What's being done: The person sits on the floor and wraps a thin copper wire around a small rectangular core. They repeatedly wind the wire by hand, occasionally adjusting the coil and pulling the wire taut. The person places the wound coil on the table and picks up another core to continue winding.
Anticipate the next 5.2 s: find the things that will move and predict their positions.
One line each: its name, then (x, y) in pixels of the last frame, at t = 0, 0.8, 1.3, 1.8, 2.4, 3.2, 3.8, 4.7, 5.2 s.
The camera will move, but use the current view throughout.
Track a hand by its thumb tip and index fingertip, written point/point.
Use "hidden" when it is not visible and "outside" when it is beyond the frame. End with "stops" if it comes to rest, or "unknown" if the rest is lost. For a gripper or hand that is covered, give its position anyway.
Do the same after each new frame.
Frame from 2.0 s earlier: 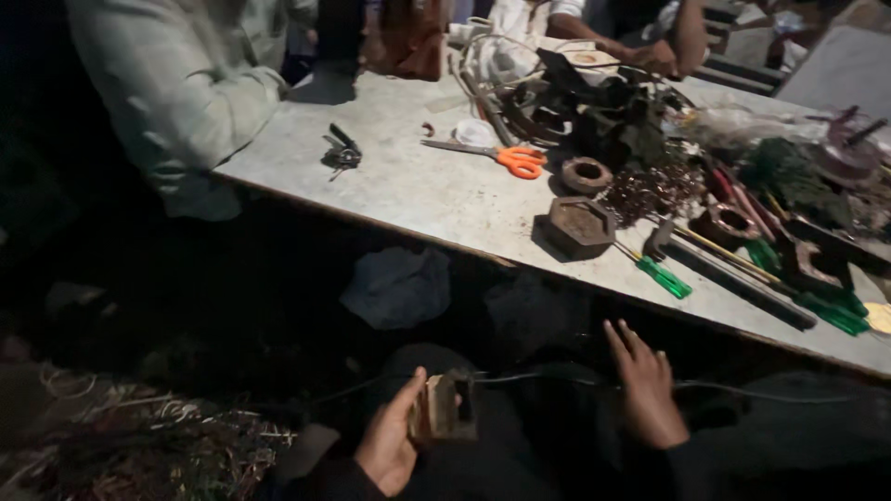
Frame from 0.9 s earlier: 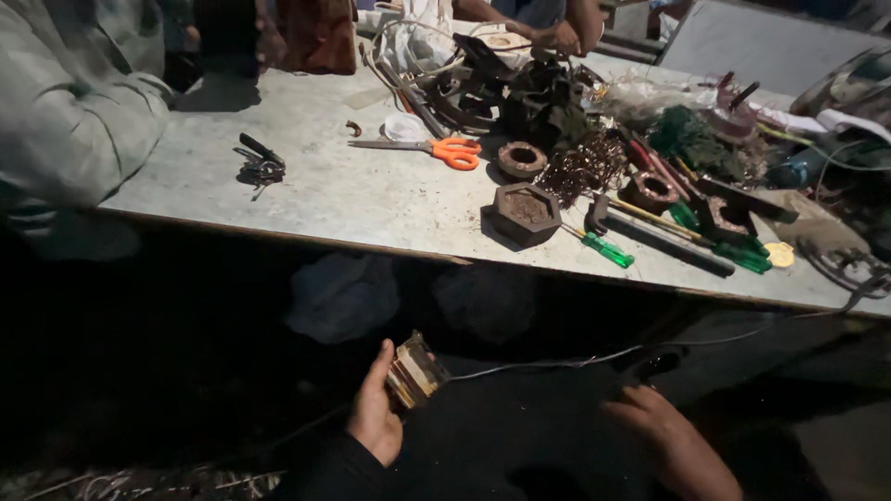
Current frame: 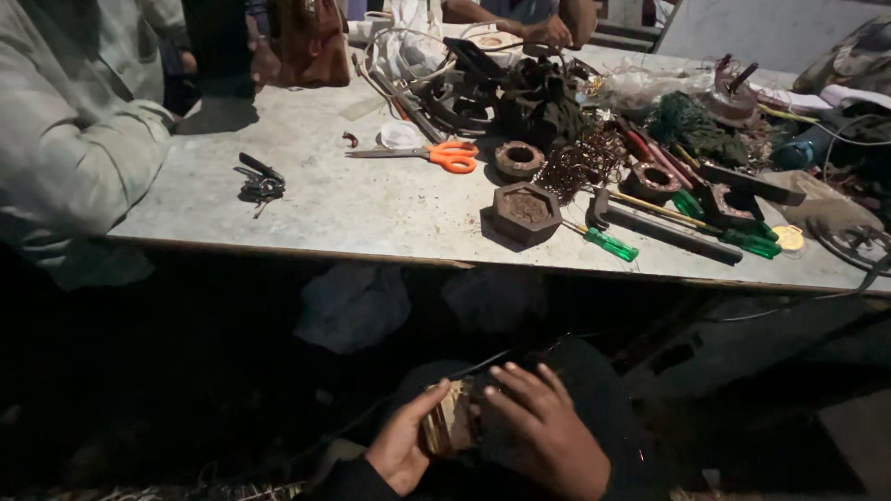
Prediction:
small rectangular transformer core: (451, 417) (417, 380) (516, 453) (514, 468) (435, 428) (421, 410) (461, 439) (448, 398) (482, 406)
thin copper wire: hidden hidden hidden hidden (542, 316) (558, 378) (597, 348) hidden hidden
left hand: (441, 383)/(466, 391) (388, 359)/(417, 356) (524, 418)/(538, 450) (519, 416)/(526, 457) (419, 380)/(452, 399) (394, 371)/(416, 384) (431, 375)/(466, 411) (453, 380)/(466, 382) (487, 380)/(501, 387)
right hand: (513, 437)/(499, 387) (638, 389)/(632, 364) (708, 455)/(716, 408) (756, 437)/(808, 380) (502, 424)/(511, 400) (467, 437)/(459, 419) (662, 364)/(646, 364) (711, 358)/(714, 346) (723, 427)/(724, 395)

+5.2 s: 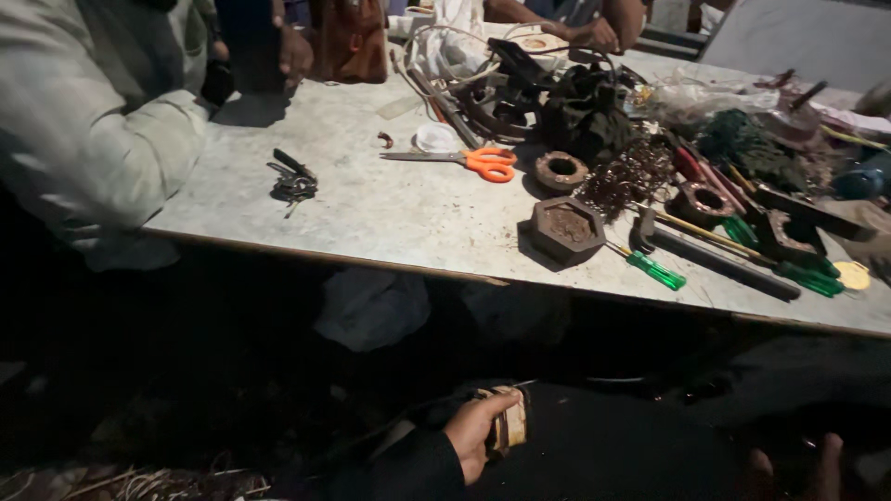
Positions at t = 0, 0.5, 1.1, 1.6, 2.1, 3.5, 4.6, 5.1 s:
small rectangular transformer core: (505, 419) (505, 420) (466, 421) (399, 384) (472, 448) (449, 383) (407, 366) (443, 372)
thin copper wire: hidden (633, 373) (562, 377) (604, 386) (553, 448) hidden (625, 332) (587, 346)
left hand: (511, 392)/(525, 400) (512, 396)/(528, 407) (469, 408)/(480, 408) (365, 371)/(396, 369) (470, 422)/(484, 429) (439, 369)/(455, 367) (388, 355)/(404, 343) (456, 387)/(448, 362)
right hand: (762, 456)/(764, 422) (554, 442)/(541, 395) (528, 435)/(506, 406) (630, 367)/(619, 344) (635, 369)/(629, 328) (600, 348)/(589, 321) (674, 340)/(670, 326) (519, 426)/(501, 382)

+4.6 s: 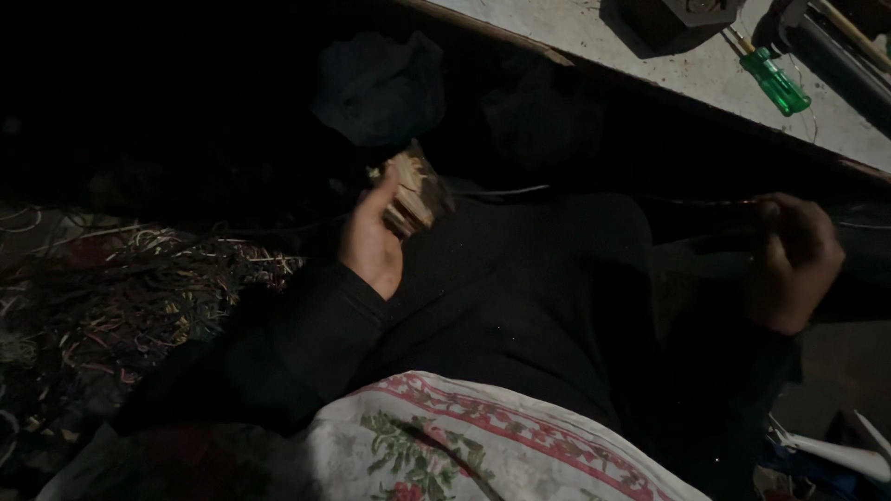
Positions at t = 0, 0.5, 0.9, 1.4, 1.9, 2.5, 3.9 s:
small rectangular transformer core: (414, 192) (455, 207) (487, 243) (443, 212) (456, 217) (460, 210) (470, 258)
thin copper wire: (696, 202) (640, 210) (597, 216) (723, 200) (638, 214) (553, 229) hidden
left hand: (391, 174)/(414, 165) (467, 228)/(465, 197) (463, 236)/(479, 228) (446, 207)/(452, 198) (466, 244)/(463, 210) (435, 212)/(443, 196) (453, 236)/(471, 240)
right hand: (759, 223)/(762, 204) (531, 281)/(523, 232) (670, 229)/(664, 205) (783, 232)/(790, 209) (525, 276)/(530, 223) (637, 240)/(627, 227) (540, 245)/(534, 219)

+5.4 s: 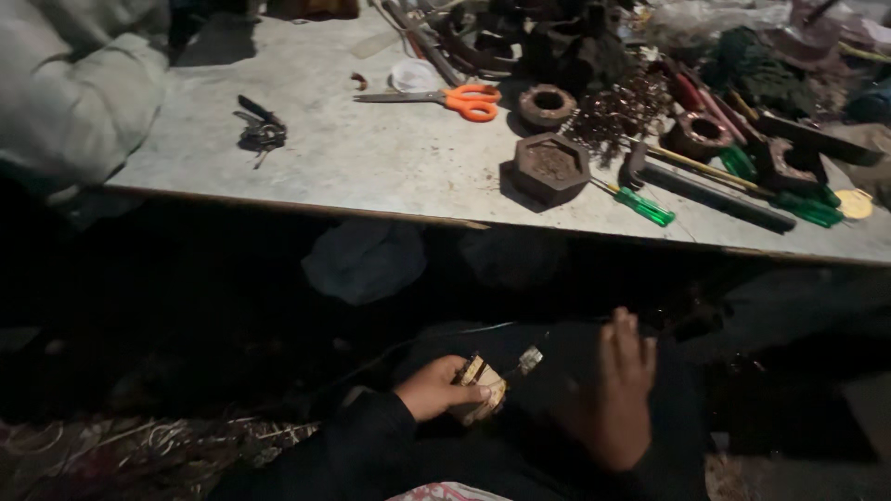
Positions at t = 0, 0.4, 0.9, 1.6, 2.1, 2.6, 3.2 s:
small rectangular transformer core: (480, 391) (503, 414) (509, 402) (495, 403) (482, 416) (369, 313) (415, 347)
thin copper wire: (540, 344) (602, 389) (594, 394) (617, 396) (598, 329) (492, 321) hidden
left hand: (486, 392)/(482, 383) (510, 419)/(510, 398) (514, 405)/(510, 389) (509, 386)/(504, 391) (495, 381)/(489, 396) (333, 301)/(356, 289) (409, 336)/(415, 327)
right hand: (566, 380)/(597, 328) (538, 421)/(525, 400) (667, 411)/(646, 380) (542, 421)/(526, 390) (570, 402)/(554, 379) (589, 330)/(575, 312) (643, 318)/(646, 280)

